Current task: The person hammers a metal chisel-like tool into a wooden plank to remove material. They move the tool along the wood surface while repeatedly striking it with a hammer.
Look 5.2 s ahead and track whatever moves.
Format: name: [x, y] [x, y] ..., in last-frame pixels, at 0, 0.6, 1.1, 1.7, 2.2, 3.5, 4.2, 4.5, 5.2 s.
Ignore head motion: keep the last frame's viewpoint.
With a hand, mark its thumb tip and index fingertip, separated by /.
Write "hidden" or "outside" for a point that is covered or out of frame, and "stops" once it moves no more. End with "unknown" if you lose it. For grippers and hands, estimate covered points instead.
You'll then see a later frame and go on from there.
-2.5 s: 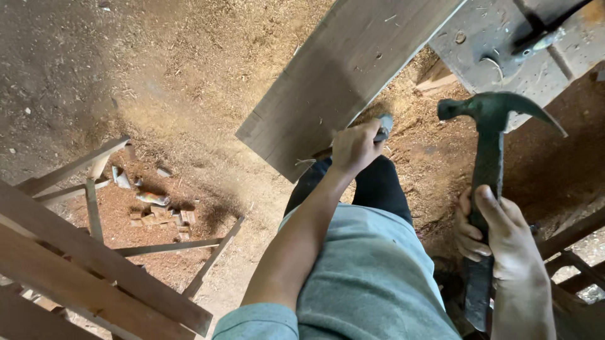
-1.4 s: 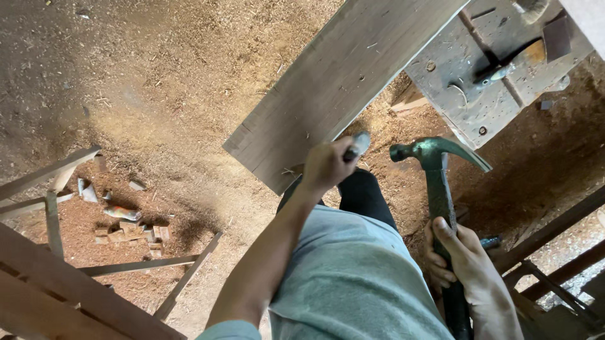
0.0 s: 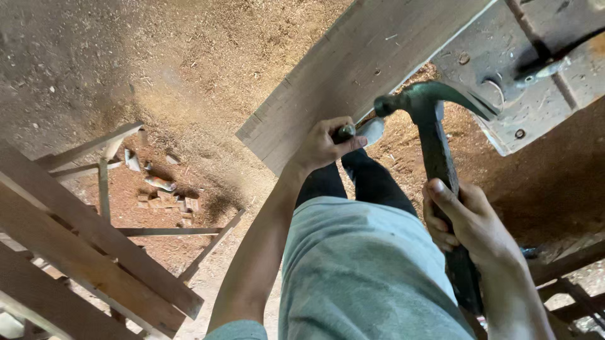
claw hammer with black handle: [439, 165] [438, 176] [465, 163] [414, 129] [421, 113] [409, 107] [426, 106] [422, 111] [421, 85]
metal chisel: [342, 134] [371, 121] [374, 110] [367, 91] [362, 64] [349, 69] [349, 68] [344, 67] [340, 59]
left hand: [363, 141]/[347, 141] [390, 130]/[382, 134] [394, 123]/[373, 122] [379, 109]/[364, 107] [378, 77]/[359, 83] [366, 80]/[353, 85] [368, 77]/[346, 81] [364, 78]/[344, 81] [359, 72]/[339, 75]
right hand: [433, 185]/[431, 205] [427, 190]/[434, 222] [435, 171]/[437, 203] [393, 139]/[396, 162] [392, 123]/[392, 150] [389, 116]/[387, 129] [403, 108]/[396, 114] [397, 114]/[394, 125] [397, 95]/[397, 107]

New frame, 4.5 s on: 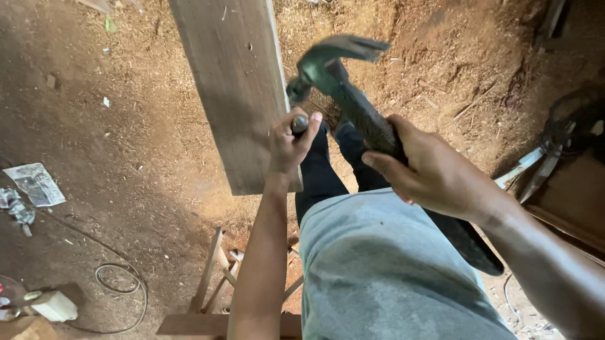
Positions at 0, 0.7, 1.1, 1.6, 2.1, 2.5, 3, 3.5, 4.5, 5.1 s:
claw hammer with black handle: [376, 130] [355, 121] [352, 123] [346, 119] [344, 129] [345, 131] [360, 118] [383, 156] [420, 97] [390, 115]
metal chisel: [298, 127] [290, 124] [286, 119] [282, 122] [280, 121] [281, 122] [294, 125] [318, 133] [325, 114] [319, 105]
left hand: [317, 118]/[308, 134] [311, 116]/[301, 132] [304, 111]/[294, 130] [298, 107]/[294, 120] [295, 109]/[294, 117] [296, 111]/[295, 122] [308, 114]/[300, 125] [331, 122]/[326, 137] [328, 96]/[331, 106] [326, 87]/[328, 90]
right hand: [360, 161]/[368, 155] [346, 154]/[356, 146] [343, 156]/[352, 151] [342, 142]/[350, 133] [340, 149]/[351, 140] [336, 151]/[352, 148] [342, 146]/[351, 142] [379, 175]/[381, 167] [406, 118]/[412, 123] [388, 130]/[406, 132]

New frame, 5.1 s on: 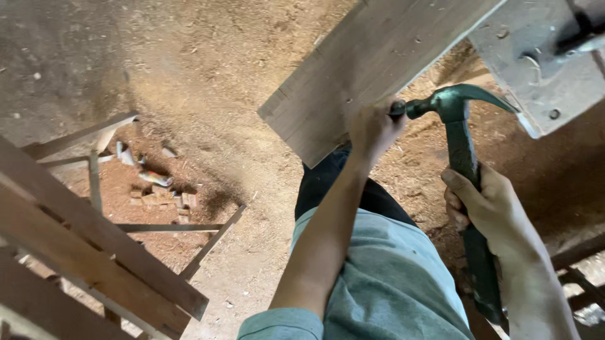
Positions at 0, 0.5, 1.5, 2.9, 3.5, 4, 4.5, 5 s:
claw hammer with black handle: [464, 168] [497, 159] [493, 154] [460, 166] [455, 174] [473, 169] [481, 166] [472, 166]
metal chisel: [384, 116] [383, 116] [386, 122] [381, 124] stops
left hand: [404, 111]/[402, 114] [401, 105]/[394, 107] [401, 114]/[394, 118] [400, 120]/[391, 123] [396, 119]/[388, 118] [401, 122]/[393, 125] stops
right hand: [452, 176]/[458, 189] [482, 171]/[478, 175] [476, 165]/[471, 172] [445, 181]/[450, 192] [437, 177]/[445, 188] [455, 187]/[457, 193] stops

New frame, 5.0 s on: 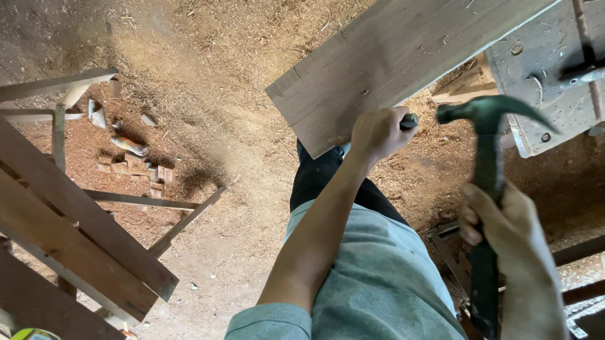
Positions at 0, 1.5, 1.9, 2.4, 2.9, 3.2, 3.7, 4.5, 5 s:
claw hammer with black handle: [488, 178] [497, 177] [470, 184] [477, 205] [553, 251] [559, 253] [579, 237] outside outside
metal chisel: [394, 127] [374, 132] [390, 131] [374, 132] [444, 108] [502, 100] [560, 80] [546, 74] [540, 78]
left hand: [412, 126]/[404, 128] [393, 132]/[389, 128] [417, 130]/[406, 129] [395, 129]/[385, 133] [470, 107]/[445, 117] [534, 107]/[502, 107] [587, 81]/[567, 79] [589, 74]/[567, 81] [575, 78]/[568, 80]
right hand: [467, 192]/[469, 200] [477, 196]/[475, 204] [451, 200]/[451, 206] [459, 217]/[456, 225] [522, 263]/[514, 262] [539, 258]/[524, 252] [549, 237]/[538, 242] outside outside/[595, 195]

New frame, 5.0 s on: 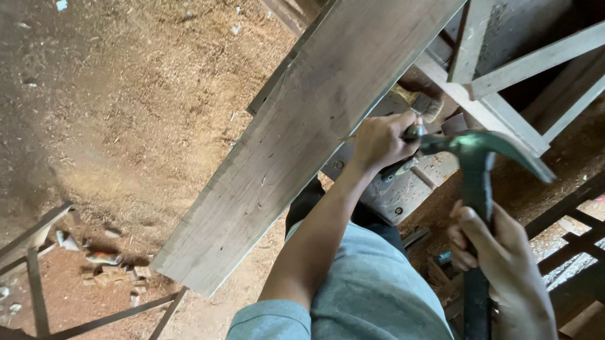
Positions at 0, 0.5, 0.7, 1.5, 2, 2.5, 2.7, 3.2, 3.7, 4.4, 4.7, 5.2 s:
claw hammer with black handle: [476, 203] [473, 188] [477, 198] [497, 205] [496, 199] [465, 211] [495, 214] [492, 206] [477, 185] [468, 169] [472, 169] [487, 176]
metal chisel: [397, 134] [394, 137] [393, 141] [399, 143] [402, 141] [400, 148] [405, 147] [398, 133] [390, 128] stops
left hand: [417, 130]/[414, 131] [416, 129]/[408, 133] [415, 133]/[406, 139] [417, 142]/[413, 142] [421, 137]/[417, 132] [412, 144]/[410, 139] [418, 142]/[411, 148] [421, 130]/[411, 132] [409, 122]/[399, 131] [409, 119]/[402, 121] [412, 118]/[402, 125] [406, 116]/[400, 121]
right hand: [457, 211]/[451, 216] [457, 197]/[452, 203] [456, 208]/[449, 212] [475, 212]/[468, 220] [475, 199]/[469, 213] [462, 206]/[459, 220] [479, 209]/[474, 226] [476, 206]/[469, 215] [466, 189]/[467, 203] [461, 168]/[455, 174] [464, 169]/[461, 183] [467, 177]/[465, 184]

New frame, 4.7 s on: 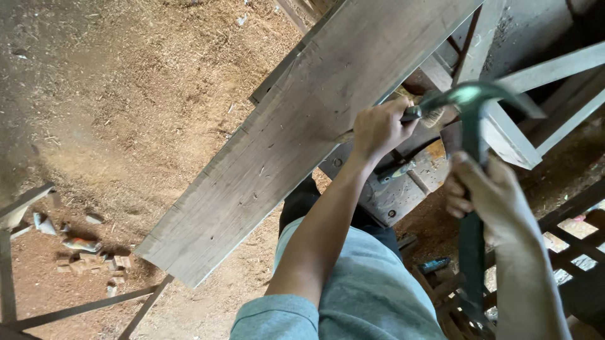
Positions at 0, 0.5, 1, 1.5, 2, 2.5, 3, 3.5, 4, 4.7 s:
claw hammer with black handle: [474, 161] [487, 168] [483, 170] [468, 194] [477, 207] [477, 195] [471, 196] [462, 187] [494, 190] [484, 189]
metal chisel: [393, 120] [393, 121] [393, 128] [399, 133] [405, 133] [394, 139] [393, 139] [384, 141] [387, 137] [389, 133]
left hand: [417, 113]/[406, 120] [411, 111]/[405, 115] [412, 119]/[407, 123] [417, 130]/[411, 130] [417, 137]/[411, 135] [409, 133]/[403, 135] [410, 133]/[402, 138] [404, 139]/[399, 139] [406, 132]/[401, 134] [406, 128]/[397, 139]
right hand: [465, 160]/[462, 174] [468, 168]/[465, 176] [463, 173]/[463, 187] [456, 198]/[456, 211] [469, 208]/[463, 217] [464, 193]/[463, 204] [458, 197]/[458, 209] [457, 191]/[458, 203] [477, 189]/[472, 201] [467, 196]/[464, 206]

